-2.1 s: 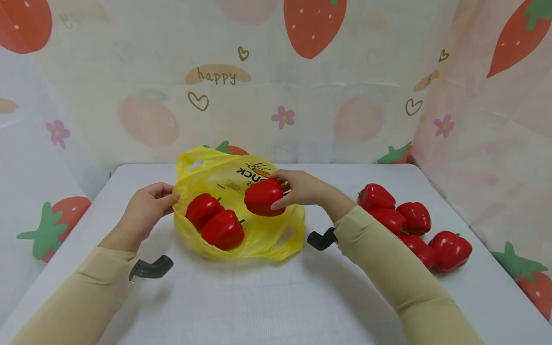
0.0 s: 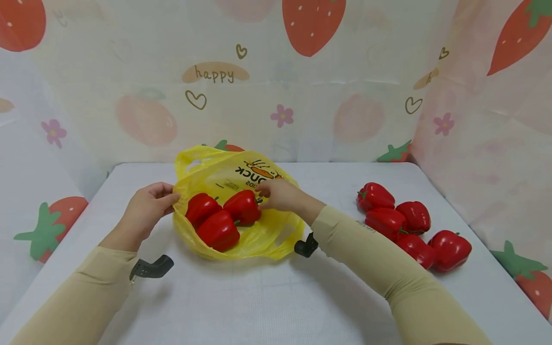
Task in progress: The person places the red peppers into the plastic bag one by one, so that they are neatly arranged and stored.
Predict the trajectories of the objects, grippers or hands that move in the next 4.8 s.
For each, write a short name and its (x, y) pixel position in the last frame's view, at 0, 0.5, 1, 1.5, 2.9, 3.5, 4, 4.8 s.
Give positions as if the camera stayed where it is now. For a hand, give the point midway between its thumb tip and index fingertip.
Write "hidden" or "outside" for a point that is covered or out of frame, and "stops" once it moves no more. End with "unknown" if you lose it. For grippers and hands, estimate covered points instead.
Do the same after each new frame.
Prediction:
red bell pepper: (386, 222) (386, 222) (386, 222) (386, 222) (384, 227) (379, 226) (373, 228) (374, 227)
right hand: (255, 198) (261, 196) (279, 188) (308, 188) (375, 204) (373, 206) (365, 207) (368, 213)

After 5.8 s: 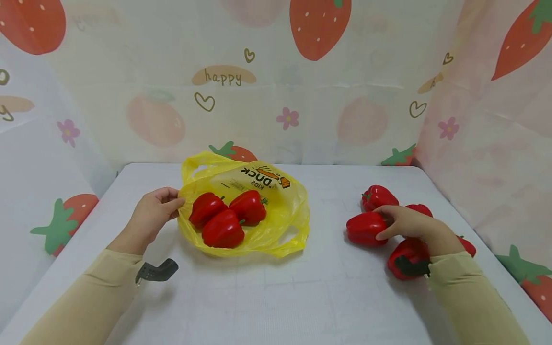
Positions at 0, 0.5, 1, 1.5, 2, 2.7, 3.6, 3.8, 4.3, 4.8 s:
red bell pepper: (367, 229) (363, 229) (359, 221) (339, 211) (314, 205) (282, 210) (260, 210) (257, 209) (252, 210) (248, 215)
right hand: (364, 220) (359, 223) (357, 216) (340, 208) (315, 202) (284, 205) (264, 205) (261, 205) (256, 205) (252, 209)

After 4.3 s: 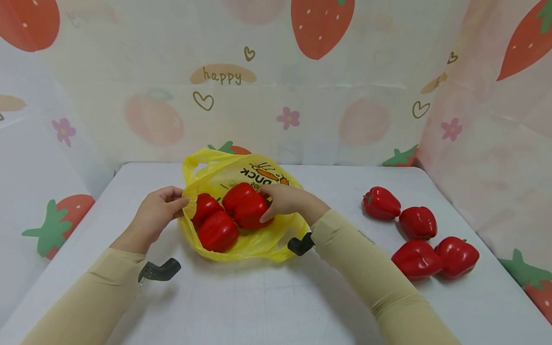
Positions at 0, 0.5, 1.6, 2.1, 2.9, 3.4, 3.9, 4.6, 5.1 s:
right hand: (256, 206) (252, 211) (266, 196) (286, 190) (348, 195) (384, 210) (404, 229) (400, 242) (407, 251)

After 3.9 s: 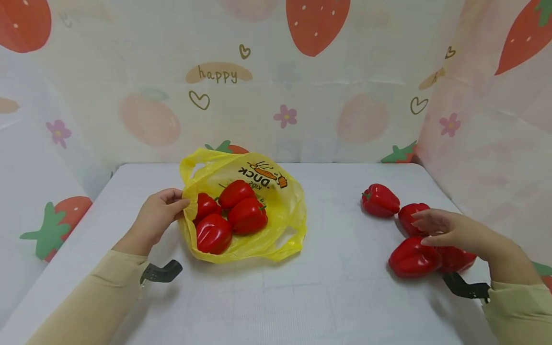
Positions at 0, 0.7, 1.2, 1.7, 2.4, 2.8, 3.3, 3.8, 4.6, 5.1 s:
red bell pepper: (414, 258) (413, 258) (420, 263) (416, 266) (411, 263) (403, 260) (386, 254) (370, 249) (366, 246) (347, 218)
right hand: (404, 226) (400, 239) (407, 249) (400, 248) (406, 246) (398, 247) (383, 241) (367, 238) (365, 237) (347, 214)

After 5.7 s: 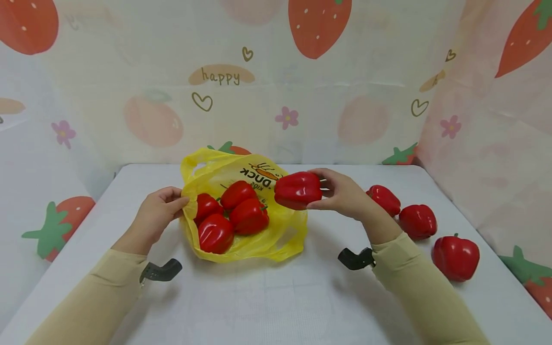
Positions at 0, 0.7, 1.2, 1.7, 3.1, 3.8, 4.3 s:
red bell pepper: (298, 190) (249, 188) (233, 188) stops
right hand: (300, 190) (255, 186) (239, 185) (235, 183) (256, 181) (309, 177) (359, 186)

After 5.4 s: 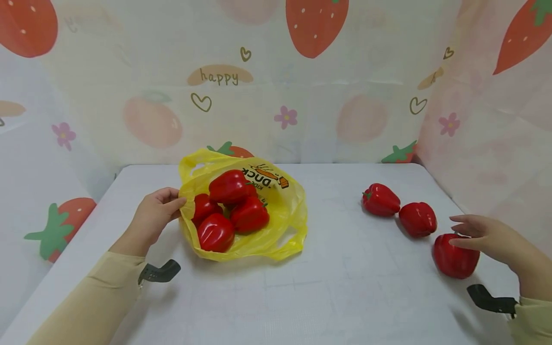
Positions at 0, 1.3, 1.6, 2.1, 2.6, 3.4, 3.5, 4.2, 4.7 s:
red bell pepper: (455, 256) (442, 253) (437, 254) (424, 250) (411, 243) (380, 217) (373, 214) (318, 221) (318, 221)
right hand: (433, 227) (436, 241) (432, 245) (419, 244) (406, 236) (377, 212) (371, 209) (336, 212) (333, 212)

